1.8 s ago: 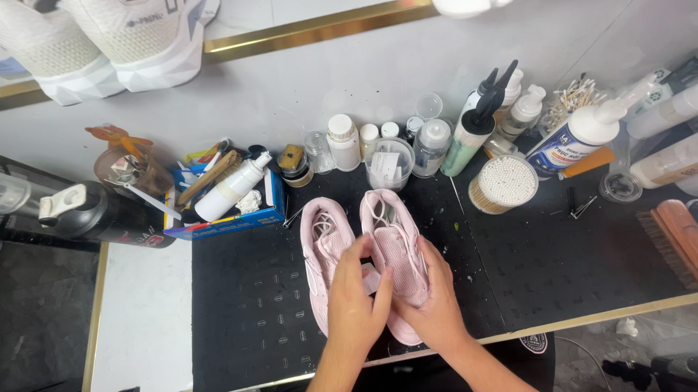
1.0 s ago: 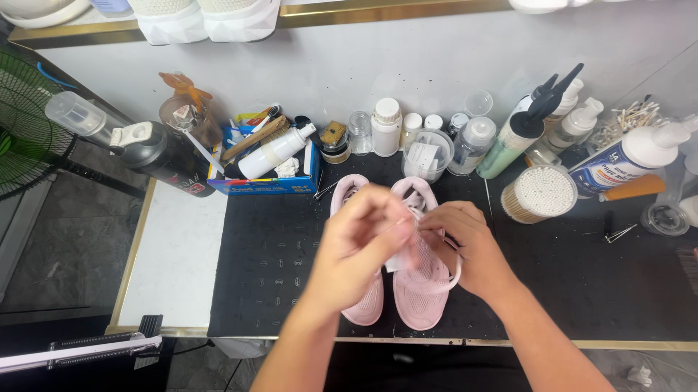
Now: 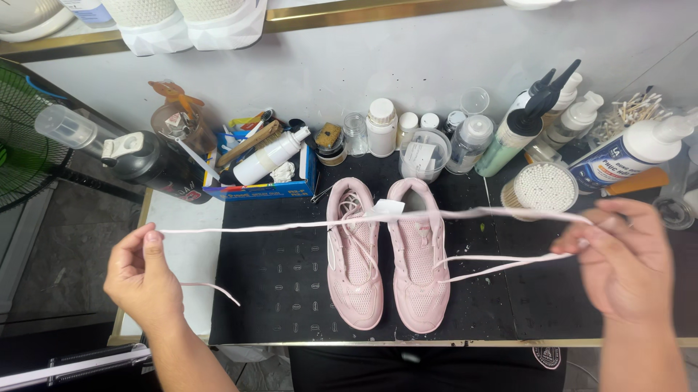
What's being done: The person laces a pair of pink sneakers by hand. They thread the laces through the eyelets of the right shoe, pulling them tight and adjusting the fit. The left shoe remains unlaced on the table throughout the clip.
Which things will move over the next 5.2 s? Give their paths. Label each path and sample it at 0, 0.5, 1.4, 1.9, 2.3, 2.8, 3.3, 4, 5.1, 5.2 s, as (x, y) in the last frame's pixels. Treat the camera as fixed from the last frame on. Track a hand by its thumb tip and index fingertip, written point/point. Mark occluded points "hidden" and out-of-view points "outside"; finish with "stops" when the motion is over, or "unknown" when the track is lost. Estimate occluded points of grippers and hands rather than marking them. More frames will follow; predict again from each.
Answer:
pink sneaker: (418, 256) (418, 235) (417, 254) (417, 254) (418, 251) (416, 249) (418, 245) (417, 249) (413, 242) (413, 243)
pink shoelace: (420, 216) (442, 239) (447, 238) (440, 254) (501, 251) (492, 252) (493, 253) (491, 255) (495, 249) (497, 251)
left hand: (154, 232)/(149, 224) (457, 276)/(459, 268) (196, 222)/(211, 220) (218, 228)/(230, 222) (411, 291)/(401, 283) (399, 281)/(396, 267) (408, 283)/(402, 276) (399, 277)/(398, 265) stops
right hand: (590, 236)/(599, 221) (443, 297)/(445, 242) (576, 262)/(575, 242) (601, 300)/(586, 258) (441, 280)/(438, 266) (416, 280)/(413, 274) (418, 279)/(414, 274) (418, 281)/(410, 267) (414, 271)/(404, 265) (413, 269)/(404, 265)

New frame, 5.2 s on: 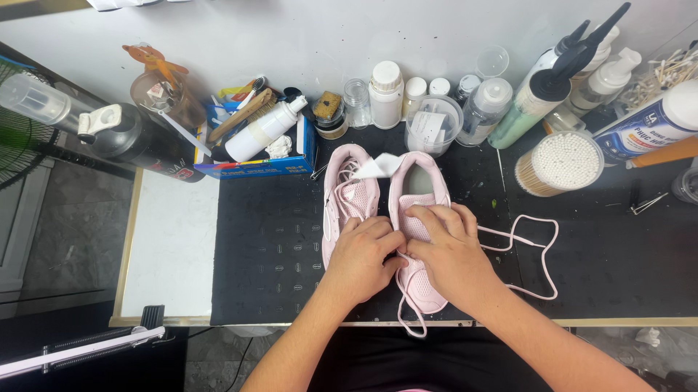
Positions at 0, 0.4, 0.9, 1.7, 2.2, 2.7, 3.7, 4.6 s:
pink sneaker: (419, 225) (421, 233) (427, 222) (426, 238) stops
pink shoelace: (513, 236) (456, 257) (461, 236) (454, 252) (422, 250) (424, 251) (434, 244) (437, 242)
left hand: (407, 265)/(400, 252) (410, 259)/(399, 253) (444, 245)/(433, 227) (423, 233)/(419, 230) (415, 227)/(424, 221) (425, 231)/(436, 222) (426, 231)/(428, 221) (425, 209)/(428, 204)
right hand: (419, 255)/(409, 251) (457, 219)/(448, 210) (460, 231)/(453, 199) (475, 237)/(468, 221) (433, 286)/(437, 282) (431, 294)/(436, 285) (442, 232)/(443, 220) (429, 225)/(424, 220)

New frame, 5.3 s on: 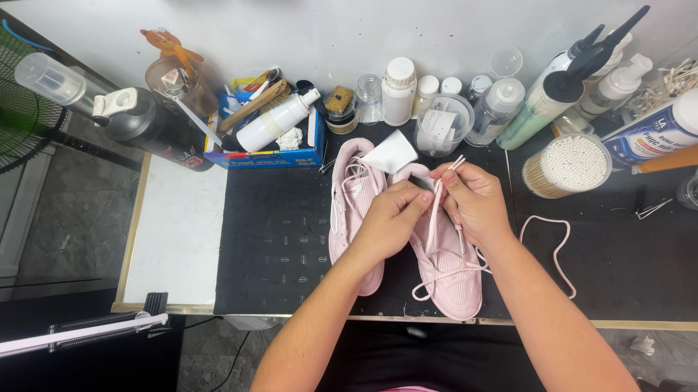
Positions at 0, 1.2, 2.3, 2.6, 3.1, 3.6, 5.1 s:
pink sneaker: (442, 245) (449, 249) (424, 243) (425, 242) (432, 241) (426, 244) (443, 244)
pink shoelace: (438, 218) (446, 211) (424, 224) (435, 227) (441, 226) (435, 232) (431, 194)
left hand: (433, 195)/(436, 200) (430, 172)/(426, 156) (427, 185)/(430, 179) (432, 190)/(436, 177) (434, 199)/(439, 205) (433, 192)/(442, 195) (428, 169)/(432, 168)
right hand: (448, 171)/(434, 176) (446, 175)/(435, 184) (429, 212)/(422, 212) (431, 207)/(425, 207) (448, 180)/(447, 177) (428, 219)/(424, 215) (421, 203)/(420, 201)

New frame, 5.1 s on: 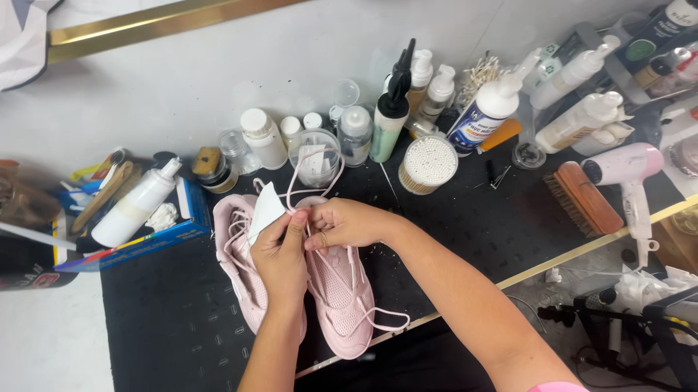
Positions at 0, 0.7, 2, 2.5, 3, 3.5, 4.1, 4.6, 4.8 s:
pink sneaker: (336, 278) (339, 280) (318, 287) (327, 284) (319, 285) stops
pink shoelace: (314, 234) (328, 227) (325, 230) (321, 226) (317, 238) (304, 229) (339, 229) (342, 298) (342, 301)
left hand: (302, 213)/(307, 211) (327, 238)/(325, 242) (328, 254)/(325, 255) (325, 239)/(324, 244) (323, 251)/(324, 245) (318, 232)/(324, 229) (241, 241)/(240, 225) (92, 319)/(90, 306) (207, 317)/(212, 304)
right hand: (308, 246)/(308, 243) (320, 205)/(314, 208) (324, 221)/(319, 227) (324, 219)/(314, 217) (338, 258)/(338, 243) (341, 268)/(347, 251) (412, 246)/(417, 253) (459, 213)/(464, 202) (410, 236)/(413, 219)

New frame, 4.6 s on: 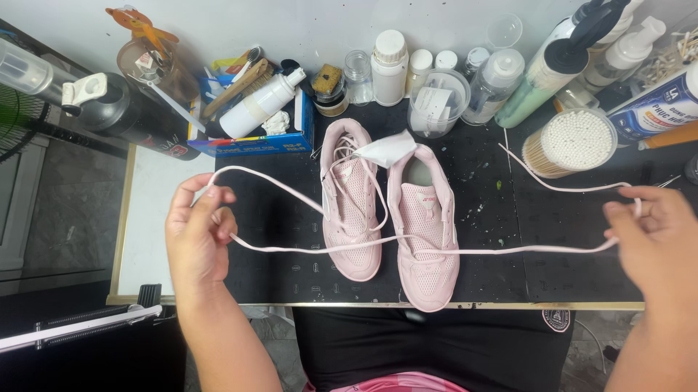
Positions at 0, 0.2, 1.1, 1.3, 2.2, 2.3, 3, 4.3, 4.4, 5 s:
pink sneaker: (423, 229) (423, 229) (425, 227) (423, 228) (423, 226) (415, 223) (398, 189) stops
pink sneaker with white tag: (350, 200) (350, 200) (329, 218) (280, 227) (264, 239) stops
pink shoelace: (436, 252) (435, 254) (514, 252) (517, 253) (414, 256) (409, 253) (395, 221) (401, 216) (403, 213) (437, 202)
left hand: (217, 188)/(217, 177) (304, 221)/(310, 211) (302, 208)/(295, 192) (251, 214)/(248, 198) (379, 218)/(387, 213) (374, 216)/(384, 211) (371, 220)/(376, 214) (394, 218)/(393, 193) (393, 216)/(392, 192) (385, 211)/(388, 197)
right hand: (609, 207)/(621, 196) (540, 213)/(554, 196) (412, 255)/(400, 232) (415, 247)/(402, 225) (434, 212)/(448, 177) (430, 196)/(439, 165) (404, 229)/(416, 231) (406, 213)/(403, 205) (410, 206)/(406, 199) (563, 169)/(558, 170)

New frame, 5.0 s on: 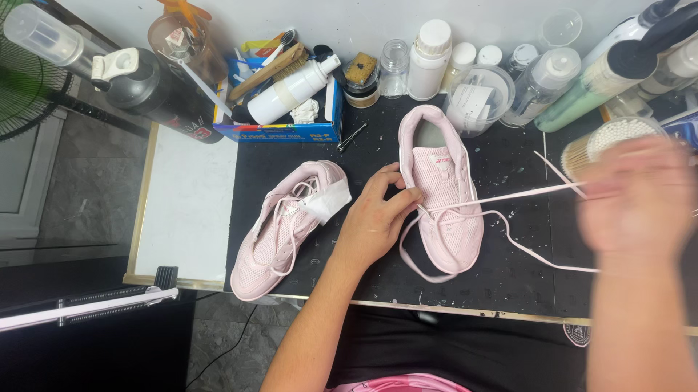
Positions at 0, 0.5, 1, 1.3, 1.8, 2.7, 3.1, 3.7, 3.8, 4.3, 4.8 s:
pink sneaker: (441, 189) (444, 190) (459, 187) (461, 187) (436, 208) (440, 207) (439, 208) (442, 207) stops
pink shoelace: (469, 204) (468, 210) (476, 205) (479, 207) (476, 212) (461, 223) (461, 223) (462, 221) (462, 218) (451, 199) (444, 228)
left hand: (416, 210)/(421, 195) (420, 217)/(433, 204) (445, 225)/(439, 211) (444, 221)/(436, 210) (414, 229)/(413, 218) (427, 237)/(426, 227) (404, 233)/(425, 220) (427, 235)/(432, 231) (428, 237)/(431, 227) (386, 189)/(394, 201) (365, 228)/(378, 199)
right hand: (615, 179)/(609, 180) (490, 227)/(491, 200) (501, 202)/(507, 193) (511, 199)/(520, 193) (639, 175)/(642, 183) (480, 218)/(485, 209) (484, 219)/(488, 211) (479, 212)/(484, 205) (483, 210)/(485, 203) (487, 228)/(478, 202) (475, 238)/(475, 224)

